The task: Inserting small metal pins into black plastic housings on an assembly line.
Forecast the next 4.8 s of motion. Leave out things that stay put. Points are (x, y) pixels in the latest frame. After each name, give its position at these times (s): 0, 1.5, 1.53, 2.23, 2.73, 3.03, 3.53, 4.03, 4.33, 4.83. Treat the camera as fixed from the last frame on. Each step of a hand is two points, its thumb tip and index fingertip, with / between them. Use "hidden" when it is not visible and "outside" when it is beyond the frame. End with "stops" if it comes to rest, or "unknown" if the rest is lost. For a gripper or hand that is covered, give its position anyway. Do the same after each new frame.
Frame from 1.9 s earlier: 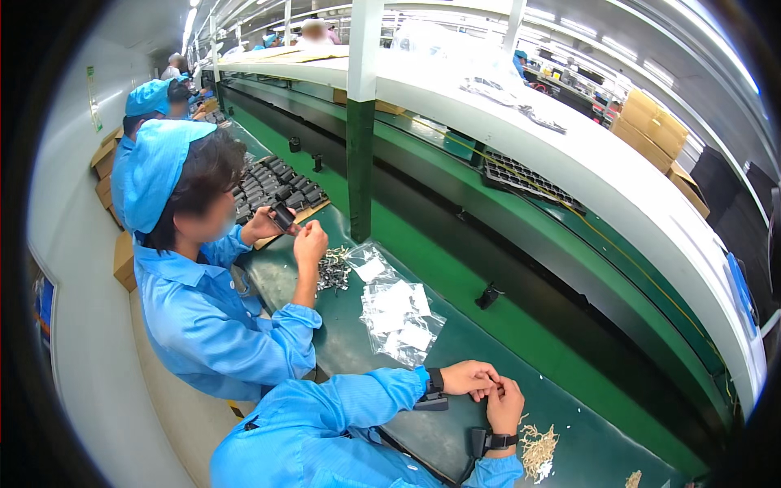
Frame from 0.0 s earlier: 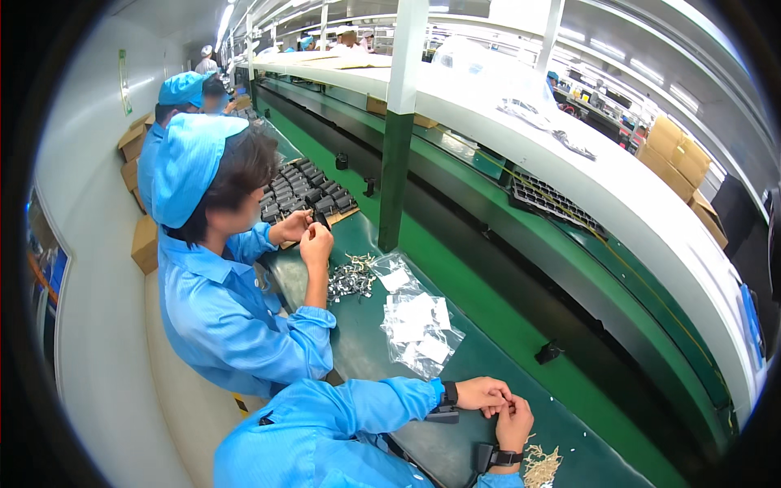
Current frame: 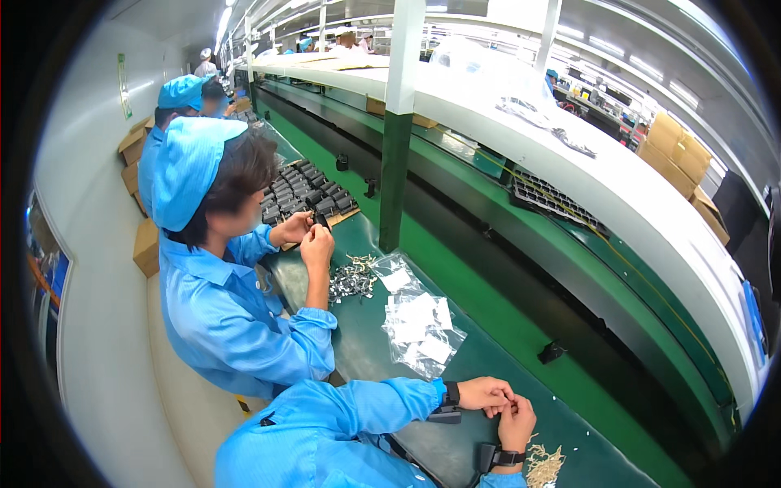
black plastic housing: (552, 353) (549, 358) (547, 357) (505, 381) (508, 390) stops
left hand: (505, 400)/(512, 401) (509, 381)/(511, 392) (509, 377)/(512, 383) (510, 380)/(511, 372) (511, 384)/(514, 379) (511, 386)/(515, 381) (511, 384)/(513, 389) stops
right hand: (508, 402)/(510, 398) (563, 361)/(565, 356) (561, 360)/(562, 355) (513, 390)/(514, 386) (514, 391)/(517, 388) (517, 391)/(521, 389) (515, 392)/(517, 389) (515, 392)/(517, 388) (518, 393)/(518, 390) (524, 394)/(520, 396)

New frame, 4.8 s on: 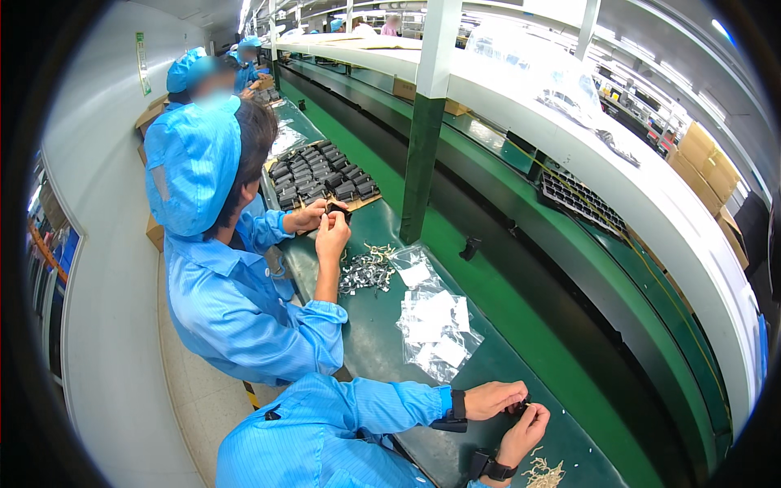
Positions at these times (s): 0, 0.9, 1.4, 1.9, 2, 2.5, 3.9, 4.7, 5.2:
black plastic housing: (517, 406) (520, 405) (517, 403) (524, 398) (523, 397) (568, 390) (574, 395) (580, 386) (582, 392)
left hand: (521, 397)/(519, 400) (520, 394)/(519, 400) (517, 385)/(518, 392) (523, 401)/(528, 390) (523, 406)/(530, 391) (558, 386)/(574, 372) (562, 406)/(585, 387) (564, 400)/(582, 382) (565, 419)/(590, 388)
right hand: (534, 407)/(530, 408) (536, 408)/(533, 408) (566, 429)/(563, 430) (551, 470)/(560, 466) (556, 464)/(564, 459) (588, 423)/(615, 401) (566, 422)/(578, 415) (563, 417)/(576, 413) (577, 419)/(588, 417)

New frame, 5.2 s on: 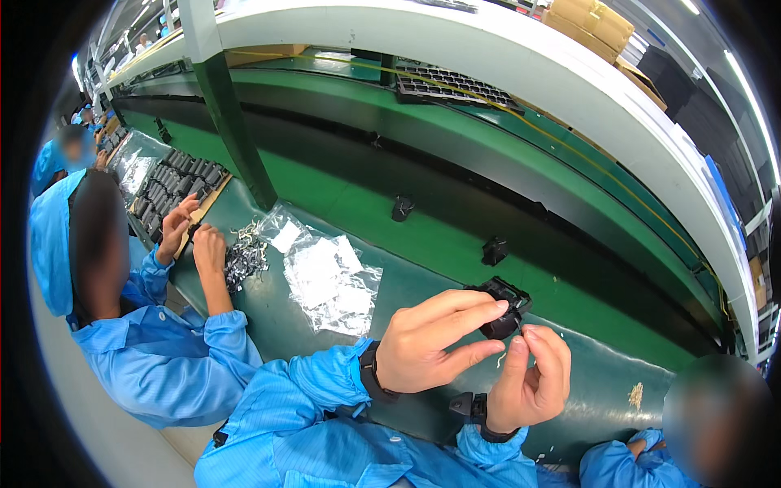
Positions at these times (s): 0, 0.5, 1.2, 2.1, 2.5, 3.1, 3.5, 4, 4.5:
black plastic housing: (502, 306) (501, 304) (495, 298) (499, 304) (496, 293) (489, 283) (485, 282) (479, 284) (454, 263)
left hand: (494, 345)/(505, 303) (491, 341)/(506, 302) (490, 343)/(506, 312) (481, 334)/(495, 298) (482, 333)/(492, 299) (483, 323)/(490, 289) (482, 326)/(495, 299) (466, 293)/(483, 269) (446, 250)/(450, 247)
right hand: (512, 337)/(524, 333) (510, 335)/(526, 334) (507, 331)/(521, 328) (513, 325)/(512, 314) (516, 315)/(508, 311) (499, 354)/(507, 352) (456, 349)/(474, 349) (474, 305)/(484, 310) (459, 277)/(475, 263)

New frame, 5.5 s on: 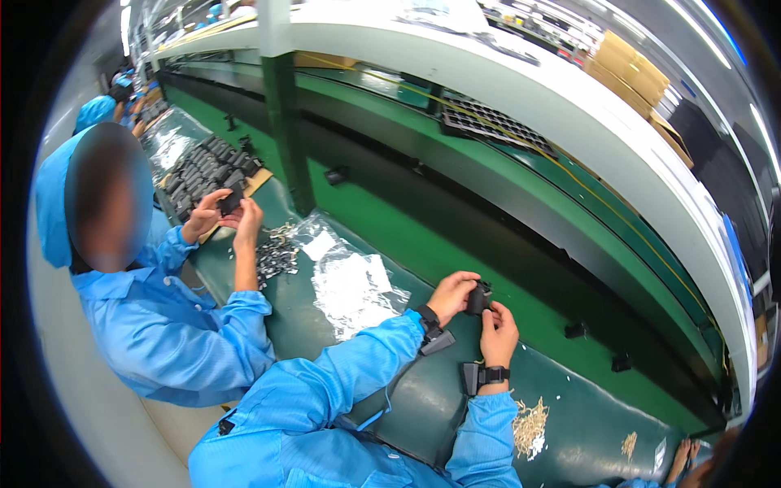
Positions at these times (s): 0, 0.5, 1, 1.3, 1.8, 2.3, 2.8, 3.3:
right hand: (488, 312)/(494, 305) (480, 317)/(496, 299) (478, 299)/(490, 287) (477, 303)/(489, 292) (486, 300)/(490, 296) (484, 305)/(492, 292) (479, 313)/(481, 296) (477, 311)/(480, 295)

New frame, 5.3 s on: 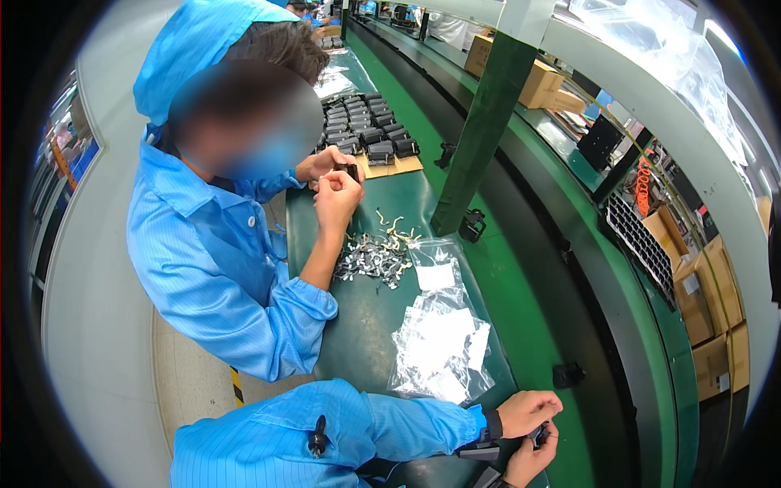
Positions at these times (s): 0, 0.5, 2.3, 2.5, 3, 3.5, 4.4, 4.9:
black plastic housing: (538, 433) (540, 433) (505, 418) (491, 399) (492, 399) (500, 413) (539, 423) (536, 292)
left hand: (556, 408)/(557, 409) (555, 408)/(556, 409) (541, 406)/(547, 411) (538, 393)/(542, 400) (539, 393)/(542, 398) (539, 396)/(546, 399) (547, 440)/(589, 415) (547, 313)/(542, 273)
right hand: (536, 428)/(546, 417) (536, 428)/(546, 417) (526, 434)/(544, 420) (531, 428)/(550, 415) (529, 421)/(545, 409) (530, 427)/(548, 415) (559, 441)/(571, 429) (557, 439)/(568, 424)

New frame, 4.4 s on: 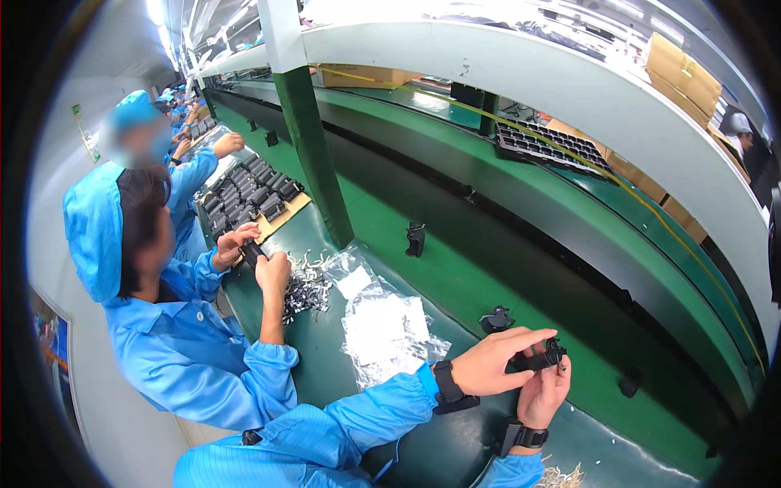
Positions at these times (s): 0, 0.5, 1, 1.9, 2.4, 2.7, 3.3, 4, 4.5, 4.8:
black plastic housing: (537, 355) (462, 246) (408, 244) (431, 248) stops
black plastic housing: (497, 321) (497, 321) (497, 321) (497, 321) (497, 321) (609, 392) (615, 386) (595, 391) (590, 398) (585, 375)
left hand: (528, 371)/(554, 329) (454, 262)/(437, 230) (405, 245)/(401, 238) (485, 272)/(489, 258) (523, 347)/(528, 341) (514, 337)/(519, 330) (496, 320)/(499, 315) (537, 368)/(550, 355) (533, 361)/(559, 355) (532, 354)/(556, 351)
right hand: (547, 365)/(556, 348) (545, 364)/(550, 345) (544, 361)/(549, 345) (526, 362)/(526, 356) (554, 362)/(555, 358) (577, 378)/(591, 370) (579, 375)/(598, 367) (594, 361)/(552, 366) (592, 362)/(541, 383) (585, 370)/(545, 378)

